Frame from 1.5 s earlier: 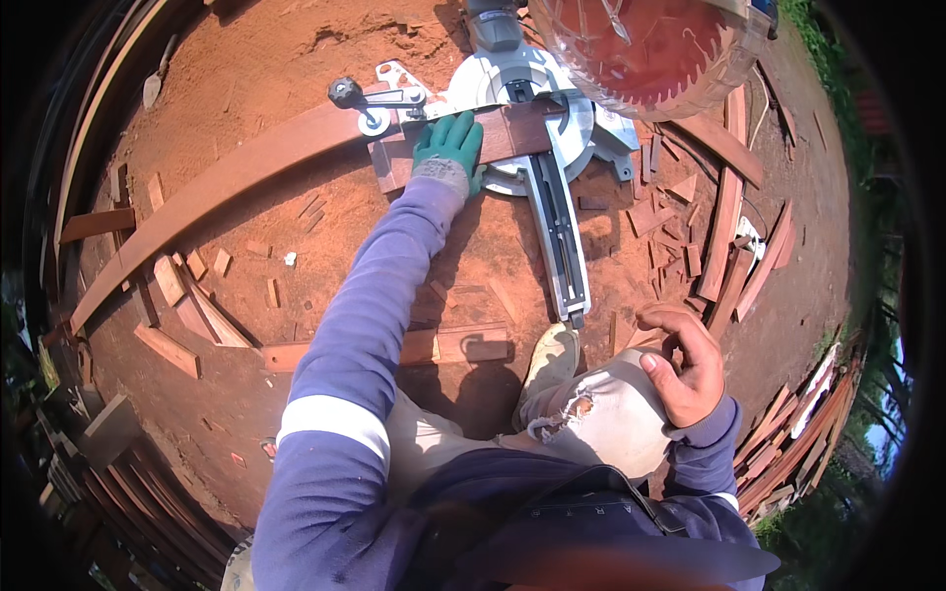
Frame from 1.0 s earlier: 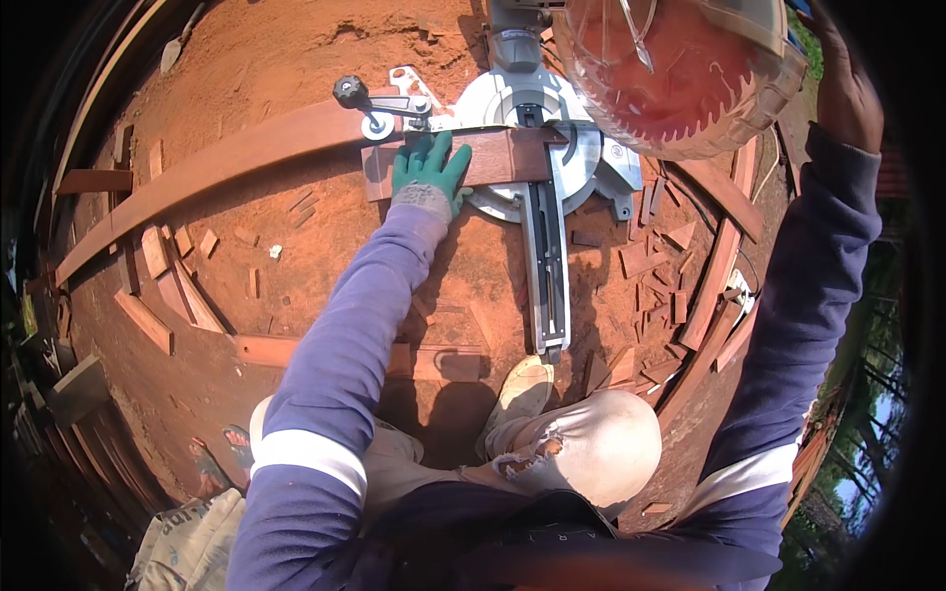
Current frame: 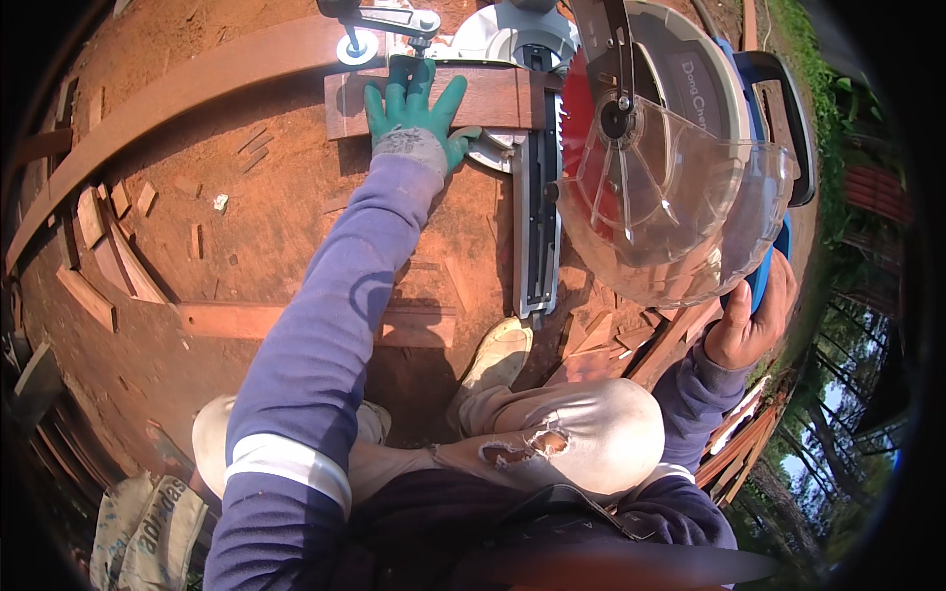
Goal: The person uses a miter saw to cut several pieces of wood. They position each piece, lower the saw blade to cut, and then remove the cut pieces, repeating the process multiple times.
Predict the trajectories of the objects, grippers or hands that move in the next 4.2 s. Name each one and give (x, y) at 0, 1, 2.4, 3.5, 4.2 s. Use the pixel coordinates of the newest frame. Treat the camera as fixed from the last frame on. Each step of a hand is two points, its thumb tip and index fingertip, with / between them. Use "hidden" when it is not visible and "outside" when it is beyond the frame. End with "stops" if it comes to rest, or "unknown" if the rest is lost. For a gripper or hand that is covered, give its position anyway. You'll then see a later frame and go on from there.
miter saw head with red blade and blue handle: (665, 140) (645, 170) (643, 169) (643, 172) (647, 177)
left hand: (470, 134)/(462, 78) (468, 129)/(474, 83) (354, 85)/(349, 85) (355, 90)/(347, 86) (484, 135)/(494, 80)
right hand: (740, 280)/(761, 238) (692, 297)/(715, 262) (696, 302)/(719, 265) (697, 302)/(719, 266) (696, 312)/(720, 272)

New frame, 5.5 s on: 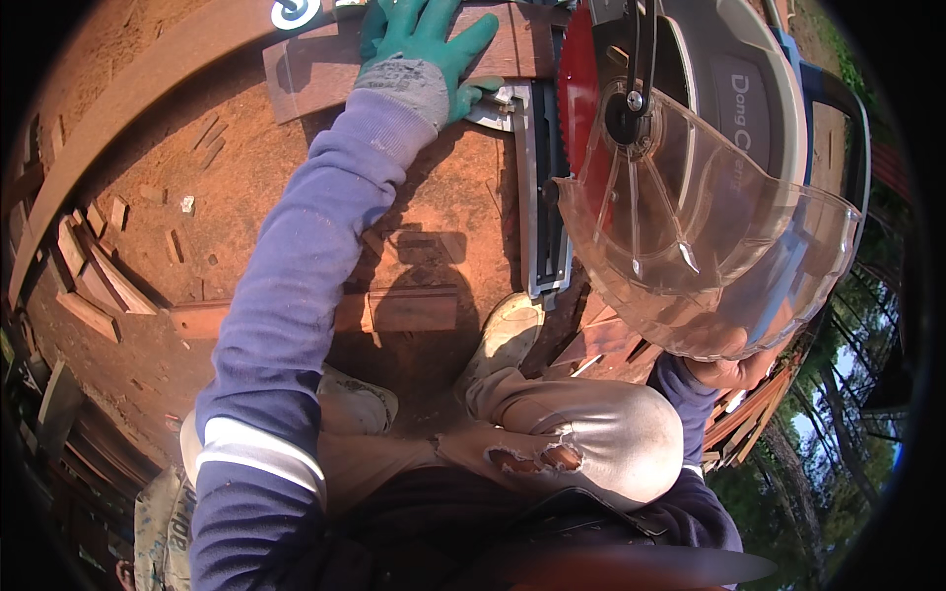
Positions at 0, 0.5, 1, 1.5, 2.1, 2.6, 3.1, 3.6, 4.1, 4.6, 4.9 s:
miter saw head with red blade and blue handle: (695, 148) (704, 120) (706, 94) (707, 88) (700, 77) (706, 54) (706, 65) (705, 82) (695, 133) (681, 150) (690, 148)
right hand: (733, 334)/(771, 288) (757, 315)/(784, 262) (772, 287)/(803, 240) (774, 291)/(804, 235) (786, 280)/(800, 225) (797, 244)/(811, 204) (789, 261)/(805, 214) (784, 279)/(798, 227) (749, 341)/(774, 273) (720, 348)/(756, 285) (770, 355)/(796, 303)

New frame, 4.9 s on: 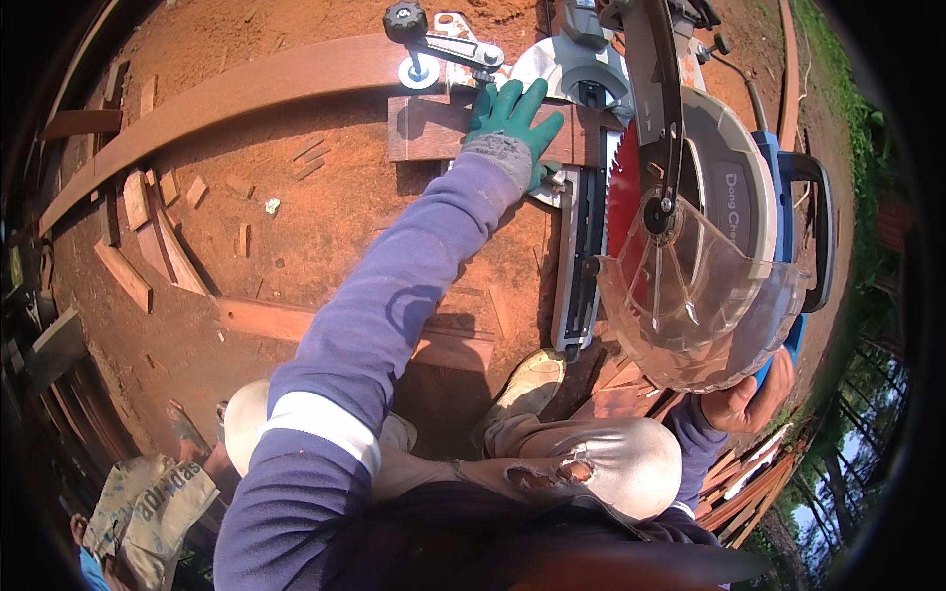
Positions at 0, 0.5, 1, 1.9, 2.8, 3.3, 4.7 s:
miter saw head with red blade and blue handle: (698, 229) (767, 195) (805, 232) stops
metal hold-down clamp with black knob: (436, 43) (436, 43) (436, 43) (440, 43) (440, 43) (439, 43) (535, 80)
left hand: (544, 168)/(557, 118) (551, 160)/(558, 112) (530, 150)/(553, 109) (411, 65)/(403, 45) (431, 67)/(417, 59) (416, 70)/(412, 56) (493, 113)/(464, 99)

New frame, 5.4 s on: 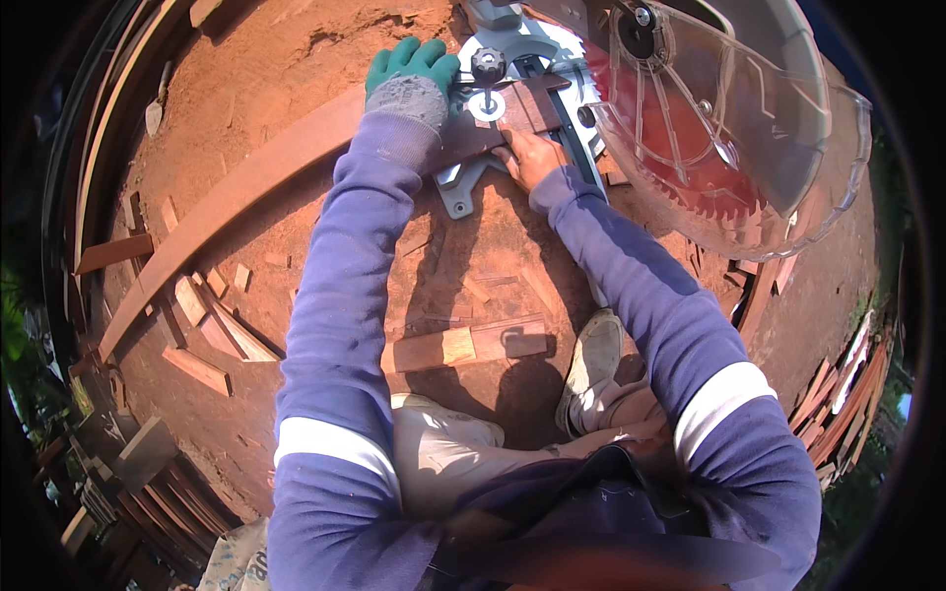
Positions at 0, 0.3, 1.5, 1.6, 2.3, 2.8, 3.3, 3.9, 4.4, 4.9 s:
left hand: (456, 95)/(456, 62) (461, 96)/(464, 58) (493, 133)/(493, 118) (494, 133)/(495, 120) (493, 127)/(495, 113) (492, 120)/(494, 109) (493, 126)/(495, 112) (483, 133)/(491, 108) (479, 130)/(485, 98) (485, 125)/(496, 98)
right hand: (497, 152)/(499, 125) (497, 150)/(500, 123) (495, 53)/(519, 34) (490, 59)/(513, 35) (490, 66)/(507, 32) (485, 52)/(514, 23) (490, 55)/(513, 34) (484, 49)/(508, 28) (502, 64)/(517, 45) (504, 57)/(537, 48)

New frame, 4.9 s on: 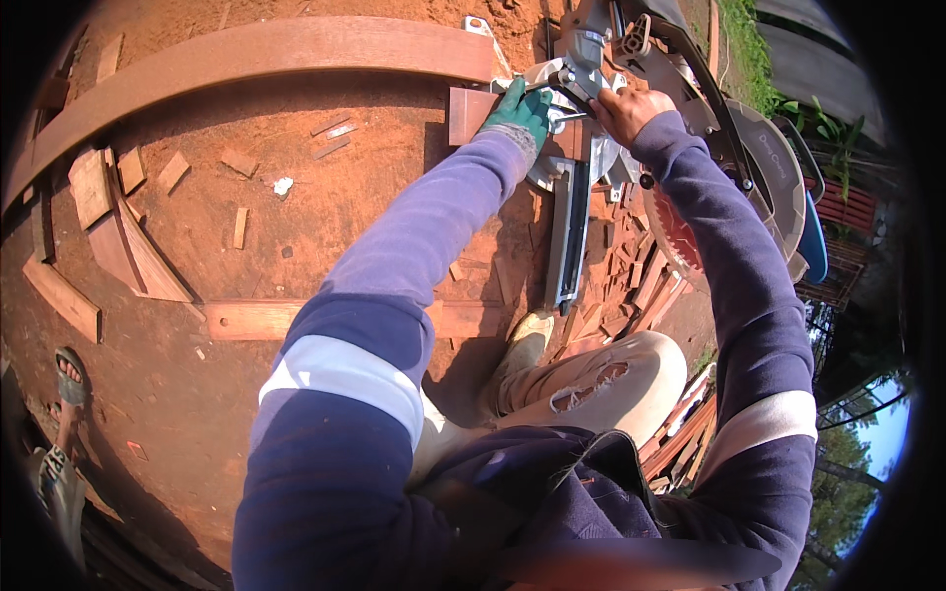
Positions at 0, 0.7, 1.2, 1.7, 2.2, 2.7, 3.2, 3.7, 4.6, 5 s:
miter saw head with red blade and blue handle: (742, 185) (742, 185) (742, 185) (742, 185) (742, 185) (742, 185) (705, 193) (646, 202) (669, 199) (667, 193)
left hand: (529, 132)/(542, 116) (529, 129)/(539, 111) (529, 129)/(538, 112) (527, 129)/(537, 109) (526, 130)/(539, 110) (523, 143)/(546, 103) (522, 155)/(538, 93) (514, 149)/(539, 93) (520, 151)/(540, 93) (521, 152)/(540, 93)
right hand: (596, 102)/(615, 109) (598, 94)/(610, 101) (596, 92)/(610, 102) (592, 94)/(609, 98) (593, 94)/(606, 99) (805, 181)/(810, 162) (790, 255)/(791, 239) (688, 282)/(703, 260) (720, 283)/(730, 262) (719, 279)/(732, 257)

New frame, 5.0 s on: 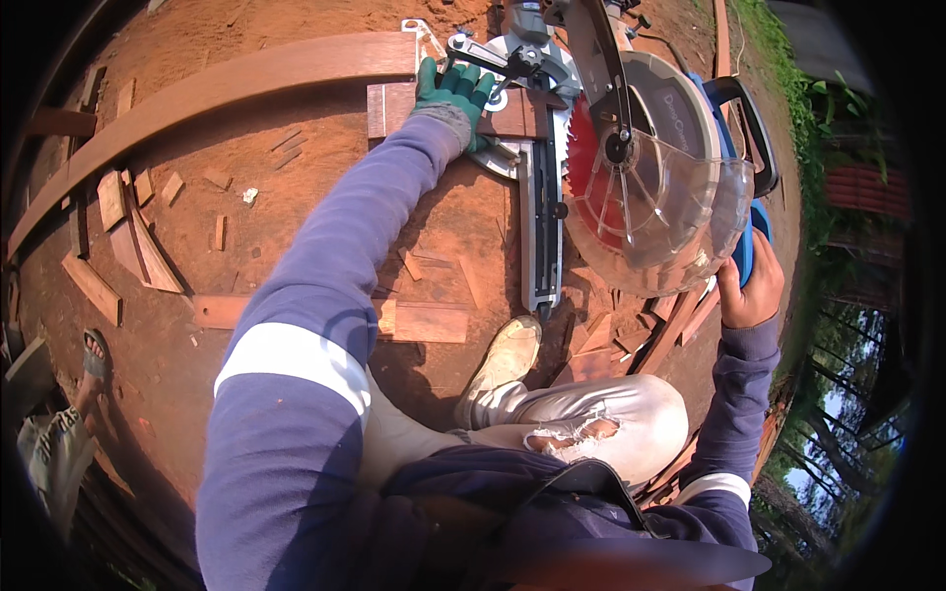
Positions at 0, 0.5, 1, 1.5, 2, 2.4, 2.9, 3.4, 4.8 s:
miter saw head with red blade and blue handle: (655, 163) (664, 158) (651, 185) (641, 193) (643, 197) (639, 193) (630, 185) (628, 176) (621, 161)
left hand: (481, 142)/(488, 77) (480, 139)/(488, 77) (472, 114)/(489, 72) (466, 124)/(481, 84) (462, 139)/(432, 55) (459, 139)/(433, 58) (456, 140)/(435, 59) stops
right hand: (726, 256)/(742, 227) (747, 244)/(754, 242) (711, 286)/(727, 258) (691, 295)/(715, 262) (689, 294)/(713, 261) (680, 294)/(705, 260) (671, 285)/(695, 260) (663, 276)/(685, 256) (654, 261)/(679, 231)

